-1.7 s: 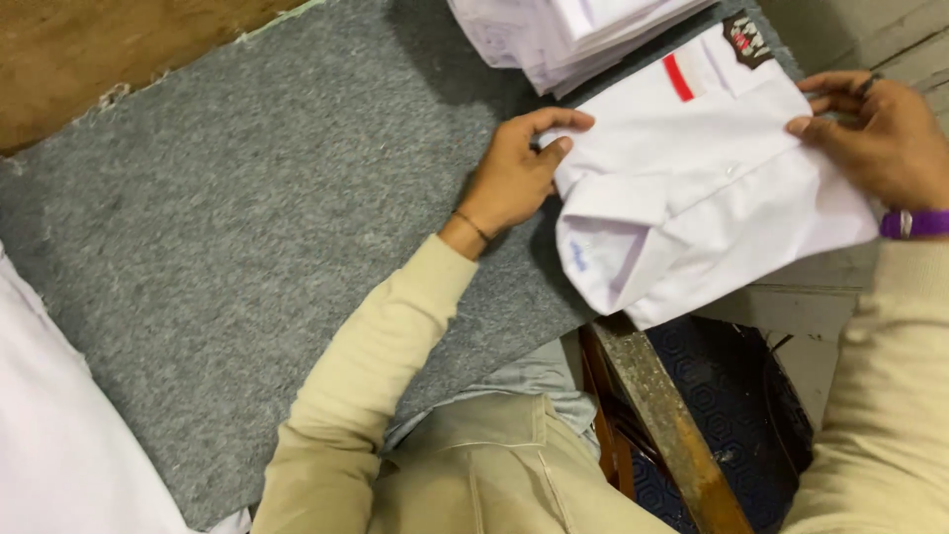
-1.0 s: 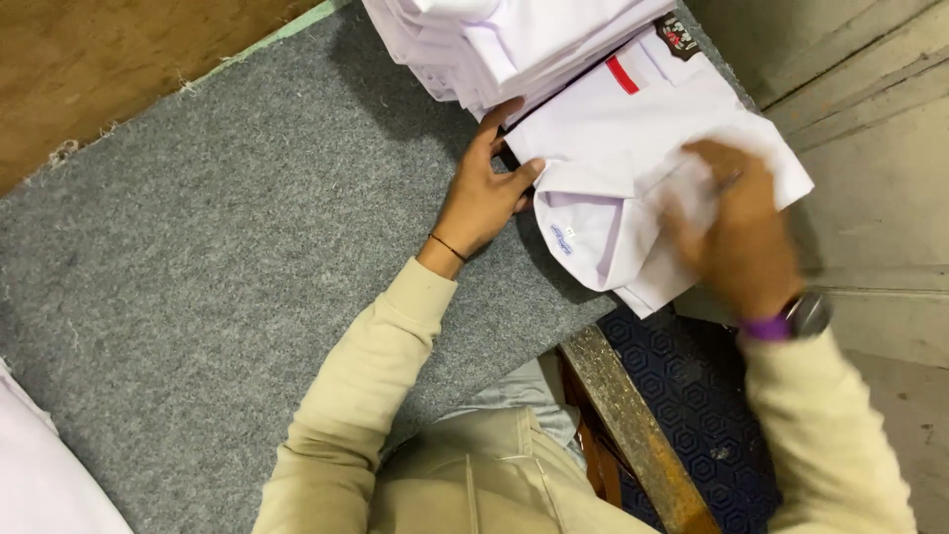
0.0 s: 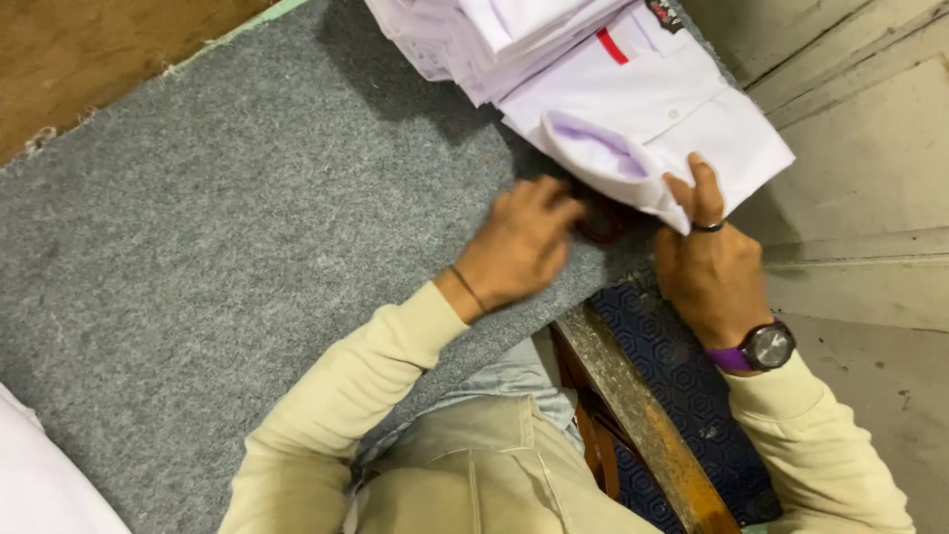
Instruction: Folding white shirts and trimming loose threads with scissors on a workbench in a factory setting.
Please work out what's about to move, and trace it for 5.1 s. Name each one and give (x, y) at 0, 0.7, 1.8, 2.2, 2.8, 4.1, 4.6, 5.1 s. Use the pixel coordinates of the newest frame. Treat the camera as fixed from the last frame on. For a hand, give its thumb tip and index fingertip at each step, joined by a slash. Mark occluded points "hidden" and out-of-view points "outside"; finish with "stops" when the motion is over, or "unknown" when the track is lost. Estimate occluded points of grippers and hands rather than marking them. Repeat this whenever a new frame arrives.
folded white shirt with red patch: (652, 116) (636, 146) (500, 250) stops
scissors with dark red handles: (598, 220) (346, 294) (231, 333) (224, 303) hidden (220, 268) stops
unfolded white collared shirt: (41, 478) (41, 478) (41, 478) (41, 478) (62, 410) (46, 431) (458, 270) (585, 242)
left hand: (562, 241)/(578, 217) (369, 389)/(362, 371) (284, 413)/(272, 372) (188, 460)/(157, 426) outside outside (189, 497)/(195, 441) (560, 427)/(566, 397)
right hand: (671, 228)/(696, 159) (610, 239)/(632, 175) (447, 219)/(418, 163) (272, 372)/(239, 337) outside outside unknown

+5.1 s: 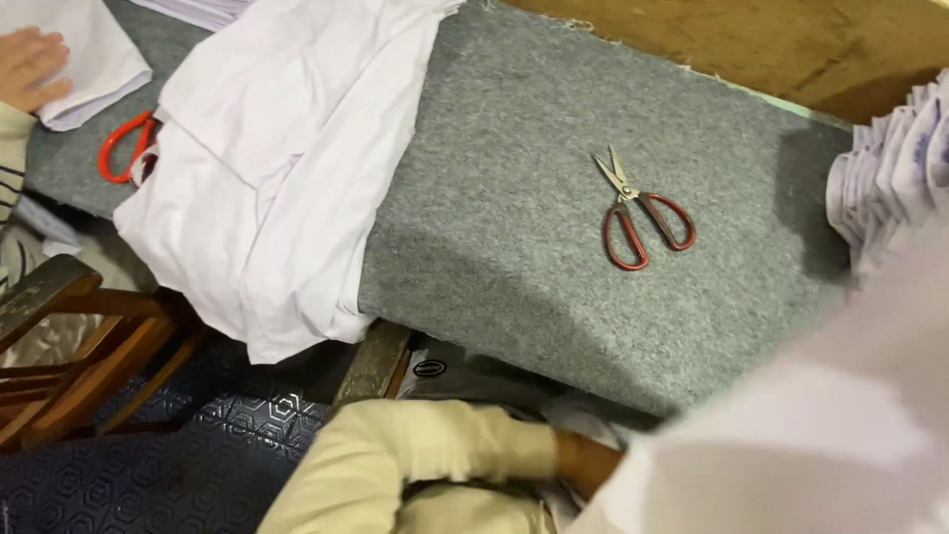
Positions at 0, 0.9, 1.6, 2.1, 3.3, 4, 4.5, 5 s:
scissors with dark red handles: (630, 197) (630, 197) (630, 197) (630, 197) (718, 197) (743, 208) stops
unfolded white collared shirt: (816, 438) (647, 320) (535, 478) (570, 320) (585, 311) (482, 409) (605, 493) (603, 308)
left hand: outside/(640, 523) (617, 144)/(605, 127) (424, 438)/(373, 430) (451, 190)/(435, 183) (603, 242)/(604, 174) (398, 254)/(402, 262) (379, 426)/(398, 450) (487, 177)/(483, 180)
right hand: (932, 52)/(947, 13) (724, 260)/(728, 268) (643, 526)/(622, 501) (715, 212)/(718, 194) (732, 219)/(757, 209) (610, 466)/(593, 457) outside (760, 241)/(774, 274)

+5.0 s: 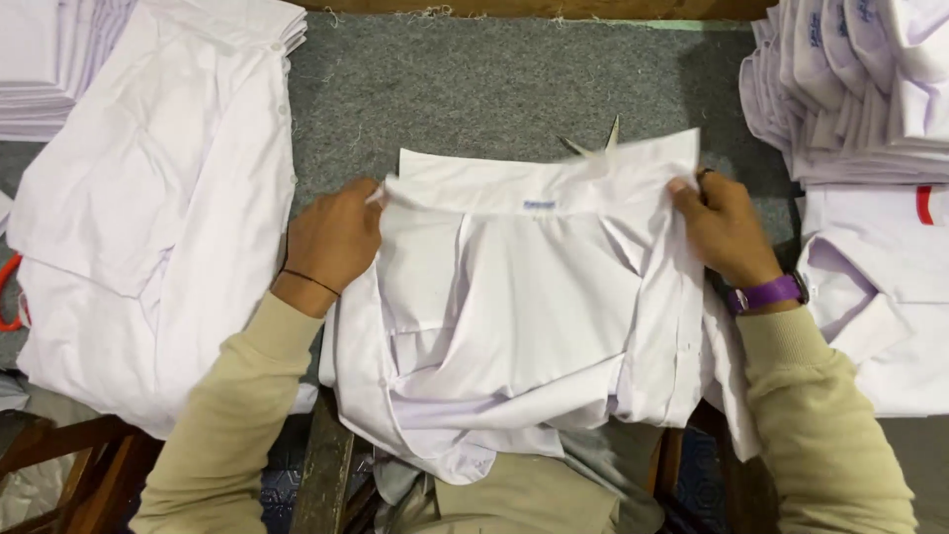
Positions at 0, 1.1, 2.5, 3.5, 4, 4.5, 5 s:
scissors with dark red handles: (601, 147) (659, 46) (691, 44) (708, 43) (702, 51) (694, 47) (636, 59)
left hand: (371, 206)/(371, 208) (489, 144)/(510, 114) (635, 218)/(651, 184) (618, 196)/(613, 152) (599, 159)/(602, 143) (474, 7)/outside (408, 186)/(410, 145)
right hand: (674, 181)/(698, 211) (695, 79)/(758, 63) (693, 108)/(676, 113) (701, 107)/(681, 114) (697, 116)/(683, 122) (697, 115)/(679, 122) (665, 129)/(674, 136)

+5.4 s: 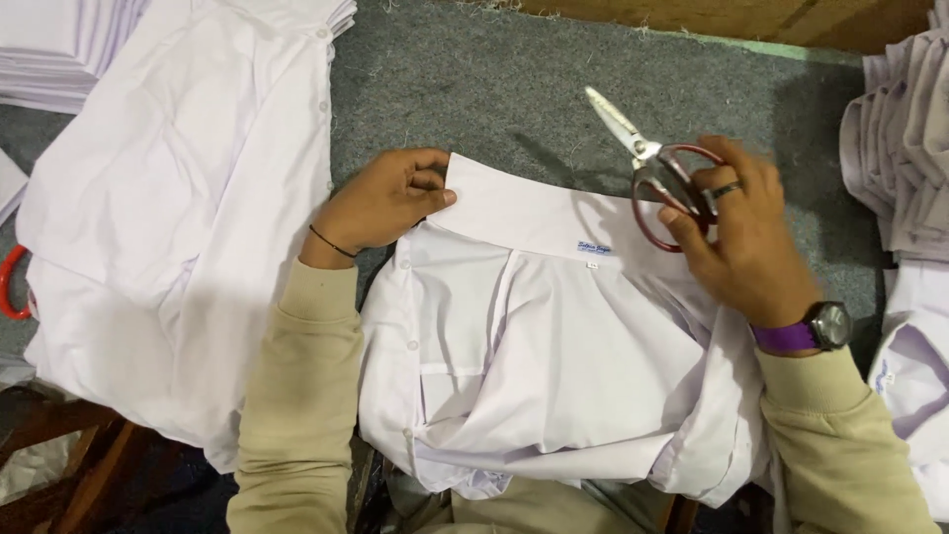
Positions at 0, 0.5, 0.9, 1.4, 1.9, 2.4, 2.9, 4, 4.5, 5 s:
scissors with dark red handles: (649, 156) (597, 152) (593, 202) (608, 202) (864, 177) (779, 303) (745, 316) (615, 151) (630, 150) (559, 139)
unfolded white collared shirt: (564, 349) (561, 342) (553, 350) (557, 344) (575, 342) (576, 377) (567, 379) (576, 315) (581, 312) (568, 314)
left hand: (458, 196)/(473, 176) (447, 226)/(458, 181) (445, 228)/(458, 195) (469, 206)/(472, 182) (486, 217)/(493, 212) (434, 228)/(508, 210) (514, 267)/(498, 239) (596, 216)/(596, 169) (473, 123)/(498, 90) (439, 140)/(448, 125)
right hand: (668, 212)/(698, 190) (633, 192)/(647, 161) (623, 218)/(628, 179) (612, 226)/(641, 186) (849, 143)/(884, 140) (738, 326)/(775, 306) (751, 349)/(763, 310) (614, 184)/(637, 136) (625, 180)/(658, 146) (578, 163)/(590, 122)

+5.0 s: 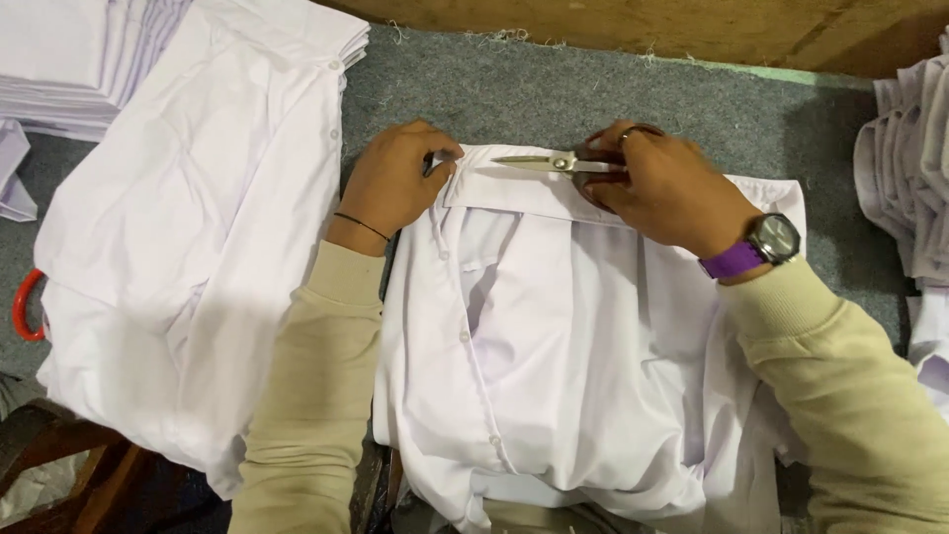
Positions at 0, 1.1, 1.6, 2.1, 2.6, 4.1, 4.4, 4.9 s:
scissors with dark red handles: (568, 165) (529, 174) (519, 173) (590, 129) (765, 73) (903, 140) outside (842, 151)
unfolded white collared shirt: (578, 341) (568, 333) (569, 333) (565, 330) (590, 327) (606, 337) (607, 333) (601, 320)
left hand: (448, 166)/(457, 151) (442, 158)/(450, 162) (442, 158)/(452, 162) (408, 118)/(422, 79) (533, 218)/(548, 180) (648, 168)/(635, 183) (637, 132)/(637, 113) (615, 148)/(634, 88)
right hand: (587, 189)/(599, 148) (552, 193)/(555, 164) (539, 193)/(559, 171) (603, 155)/(613, 129) (766, 102)/(778, 68) (859, 141)/(887, 152) (901, 148)/(919, 154) (795, 162)/(850, 150)

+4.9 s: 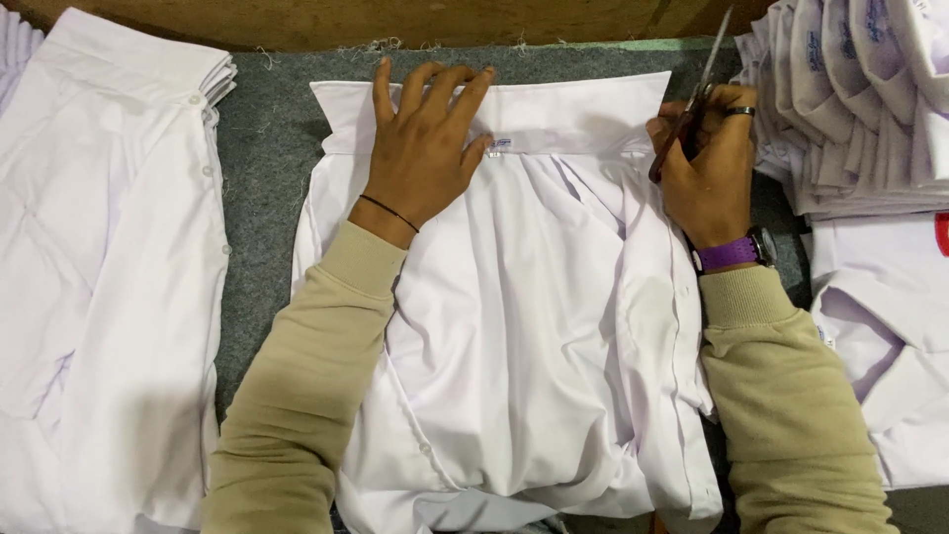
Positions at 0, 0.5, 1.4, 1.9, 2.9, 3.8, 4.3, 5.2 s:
scissors with dark red handles: (694, 104) (675, 101) (670, 111) (664, 106) stops
unfolded white collared shirt: (512, 311) (517, 314) (516, 315) (511, 327) (508, 331) (507, 329) (498, 312) (499, 319)
left hand: (489, 137)/(487, 74) (411, 112)/(408, 105) (453, 129)/(444, 118) (440, 136)/(446, 131) (437, 161)/(487, 144) (403, 164)/(382, 114) (330, 106)/(328, 115) (332, 118)/(354, 115)
right hand: (658, 122)/(700, 102) (674, 128)/(698, 97) (669, 139)/(690, 136) (640, 138)/(640, 136) (595, 154)/(583, 119) (574, 169)/(573, 133) (646, 111)/(669, 90) (664, 109)/(652, 107)

